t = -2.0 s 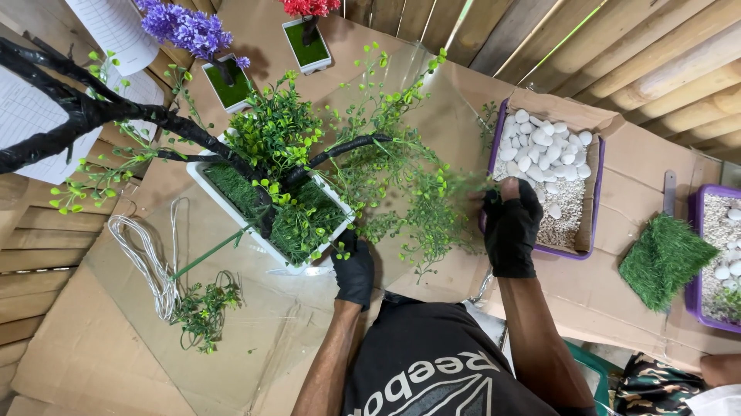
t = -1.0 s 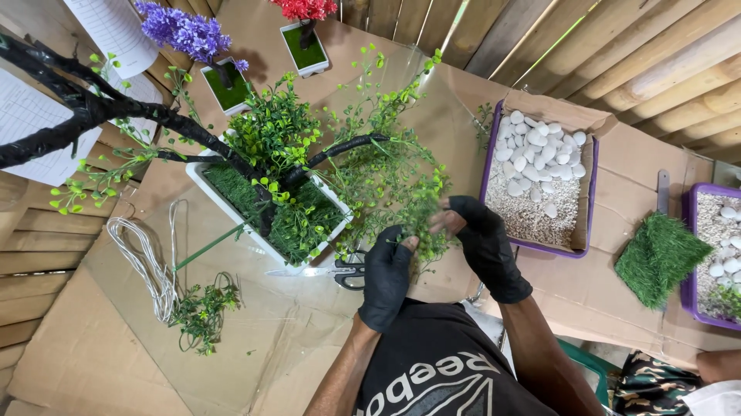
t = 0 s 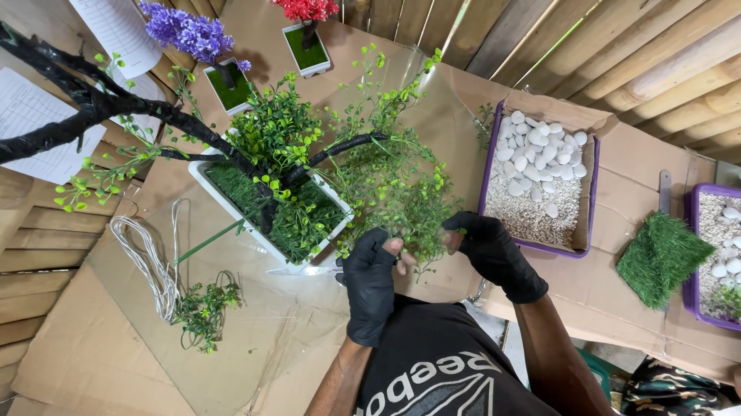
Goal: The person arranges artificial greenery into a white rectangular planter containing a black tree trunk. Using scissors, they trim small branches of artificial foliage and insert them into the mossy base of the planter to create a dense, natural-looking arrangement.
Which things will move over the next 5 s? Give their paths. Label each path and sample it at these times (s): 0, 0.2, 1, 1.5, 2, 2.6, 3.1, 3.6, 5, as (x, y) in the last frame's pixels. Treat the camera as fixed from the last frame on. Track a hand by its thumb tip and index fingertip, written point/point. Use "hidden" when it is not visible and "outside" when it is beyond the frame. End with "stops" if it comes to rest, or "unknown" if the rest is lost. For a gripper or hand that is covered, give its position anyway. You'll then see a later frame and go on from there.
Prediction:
bunch of artificial green foliage: (417, 220) (419, 221) (413, 214) (409, 207) (348, 255) stops
round-leaf artificial sprig: hidden hidden hidden (373, 219) (311, 286) (252, 310) (211, 291) (149, 276) (153, 201)
left hand: (395, 238)/(398, 235) (395, 238)/(398, 228) (402, 244)/(396, 239) (386, 254)/(373, 243) (346, 292)/(320, 326) (297, 299)/(280, 308) (296, 293)/(298, 282) (230, 261)/(237, 248) (232, 196)/(242, 192)
right hand: (438, 235)/(440, 225) (450, 222)/(452, 218) (413, 236)/(424, 255) (419, 225)/(443, 239) (411, 252)/(411, 237) (327, 298)/(333, 289) (311, 281)/(314, 269) (288, 260)/(290, 249) (282, 210)/(289, 197)

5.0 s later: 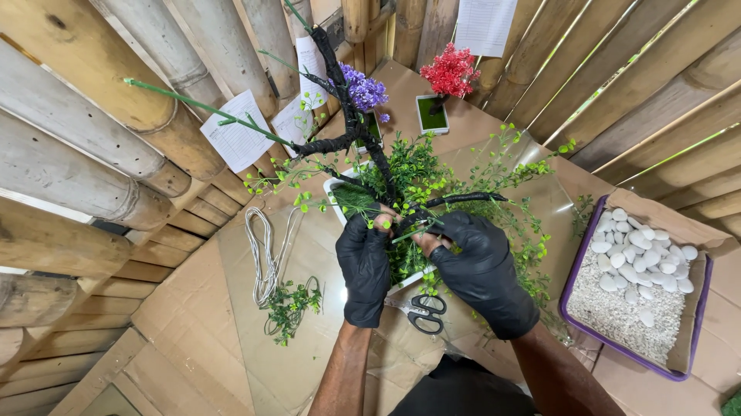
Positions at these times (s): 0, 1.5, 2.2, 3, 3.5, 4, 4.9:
round-leaf artificial sprig: (330, 202) (335, 197) (336, 194) (337, 194) (338, 192) (341, 194) (359, 207)
left hand: (385, 214)/(392, 214) (389, 212)/(396, 214) (388, 217)/(396, 218) (385, 220)/(391, 217) (387, 225)/(390, 224) (390, 224)/(389, 216) (396, 324)/(402, 323)
right hand: (417, 236)/(425, 227) (404, 231)/(414, 224) (412, 234)/(421, 227) (410, 231)/(420, 225) (413, 231)/(421, 225) (437, 234)/(448, 222) (520, 303)/(522, 295)

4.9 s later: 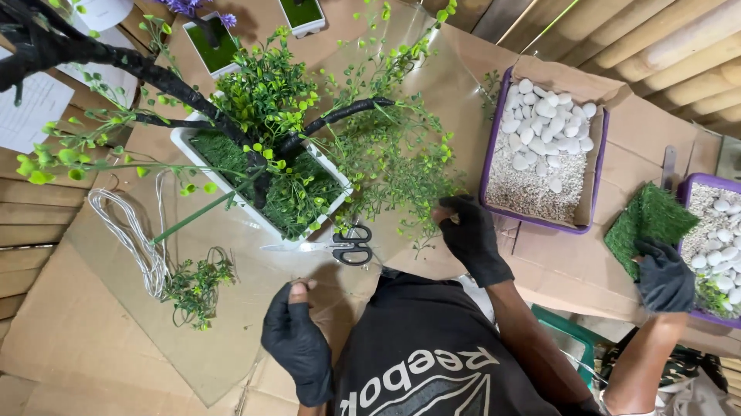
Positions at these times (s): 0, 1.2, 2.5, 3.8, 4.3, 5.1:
bunch of artificial green foliage: (419, 191) (419, 191) (403, 197) (387, 210) (405, 207) (405, 207)
round-leaf artificial sprig: hidden hidden hidden (417, 233) (363, 251) (229, 266)
left hand: (298, 287)/(306, 283) (343, 269)/(346, 257) (382, 211)/(376, 205) (396, 264)/(398, 241) (372, 280)/(373, 259) (286, 258)/(277, 252)
right hand: (435, 213)/(437, 204) (396, 205)/(395, 189) (408, 202)/(414, 194) (420, 245)/(423, 241) (386, 255)/(379, 250) (344, 277)/(341, 252)

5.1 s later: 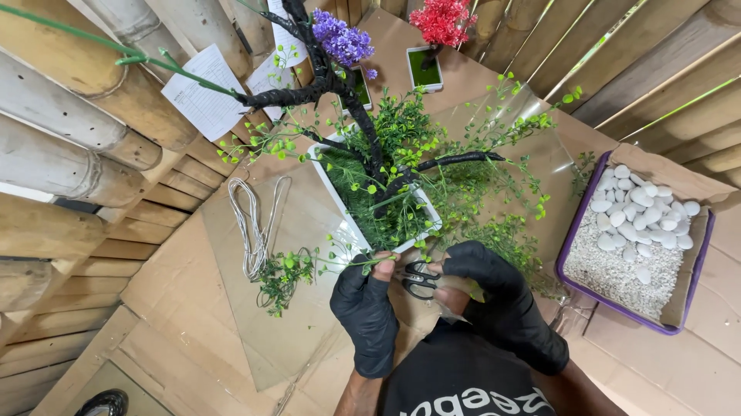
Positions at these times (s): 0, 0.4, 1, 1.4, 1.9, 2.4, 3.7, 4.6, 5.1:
round-leaf artificial sprig: (344, 258) (351, 276) (352, 287) (359, 274) (364, 271) (367, 271) (371, 267) (391, 266) (399, 264)
left hand: (389, 264)/(384, 257) (398, 277)/(389, 271) (388, 264)/(386, 253) (384, 251)/(378, 237) (387, 242)/(377, 227) (390, 239)/(377, 222) (392, 235)/(385, 214) (392, 224)/(387, 205) (402, 227)/(391, 209)
right hand: (439, 292)/(444, 269) (409, 270)/(413, 263) (400, 264)/(404, 251) (389, 239)/(401, 225) (391, 229)/(397, 212) (391, 229)/(392, 210) (397, 221)/(400, 204) (395, 226)/(391, 206) (394, 229)/(394, 204)

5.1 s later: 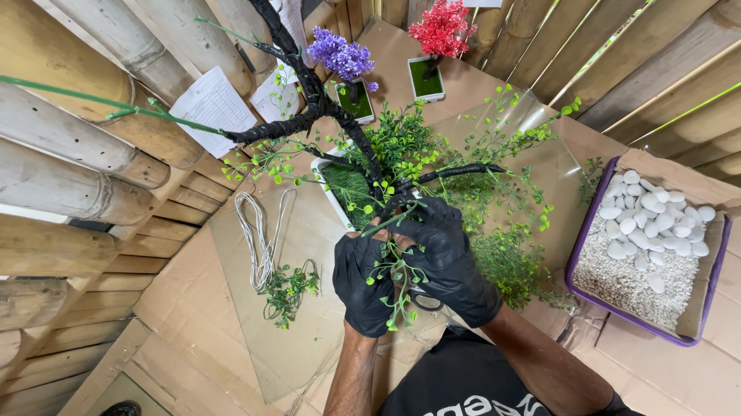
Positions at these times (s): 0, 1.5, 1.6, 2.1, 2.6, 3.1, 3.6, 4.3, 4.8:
left hand: (399, 245)/(387, 226) (386, 242)/(382, 226) (382, 239)/(377, 225) (386, 239)/(379, 226) (387, 243)/(383, 230) (383, 244)/(384, 226) (389, 242)/(385, 227) stops

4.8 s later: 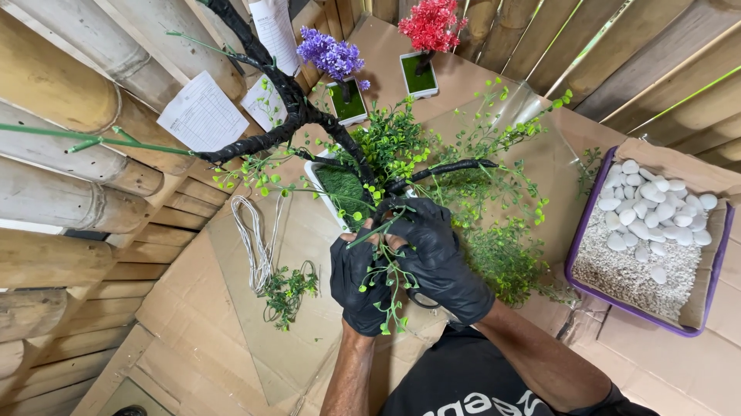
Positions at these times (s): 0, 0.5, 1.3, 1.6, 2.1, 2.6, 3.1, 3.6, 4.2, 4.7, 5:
round-leaf artificial sprig: (389, 281) (393, 281) (411, 276) (409, 279) (408, 287) (403, 295) stops
left hand: (380, 242)/(379, 226) (380, 244)/(377, 229) (379, 247)/(384, 233) (391, 251)/(393, 235) (388, 259)/(386, 240) (369, 296)/(364, 286) (430, 324)/(434, 309) (461, 333)/(457, 319) (466, 331)/(468, 317) (482, 329)/(474, 321) (490, 321)/(490, 308)
right hand: (378, 240)/(381, 213) (381, 236)/(384, 213) (391, 236)/(395, 218) (394, 249)/(394, 230) (539, 241)/(538, 232) (501, 280)/(518, 277) (504, 270)/(514, 277) (528, 254)/(538, 242) (508, 312)/(506, 313) (508, 311)/(510, 310) (507, 304)/(508, 300)

